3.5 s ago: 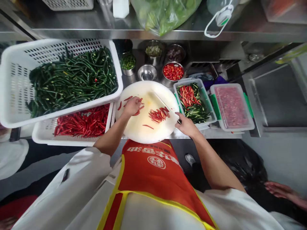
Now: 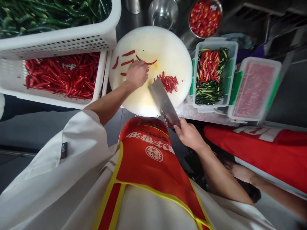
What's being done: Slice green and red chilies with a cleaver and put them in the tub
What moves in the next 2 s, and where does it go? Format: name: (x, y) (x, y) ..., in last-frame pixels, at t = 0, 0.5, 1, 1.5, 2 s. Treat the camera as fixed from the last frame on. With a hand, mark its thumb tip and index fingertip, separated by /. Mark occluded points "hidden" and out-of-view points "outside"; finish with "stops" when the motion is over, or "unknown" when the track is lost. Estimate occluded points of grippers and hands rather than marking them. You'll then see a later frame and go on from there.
steel cleaver: (163, 102) (166, 97) (160, 94) (162, 99) (162, 109)
left hand: (151, 72)/(148, 73) (152, 96)/(153, 98) (152, 96)/(154, 97) (152, 95)/(153, 96) (151, 94)/(151, 95)
right hand: (175, 125)/(176, 123) (177, 121)/(178, 118) (172, 117)/(174, 114) (169, 124)/(170, 120) (163, 130)/(164, 128)

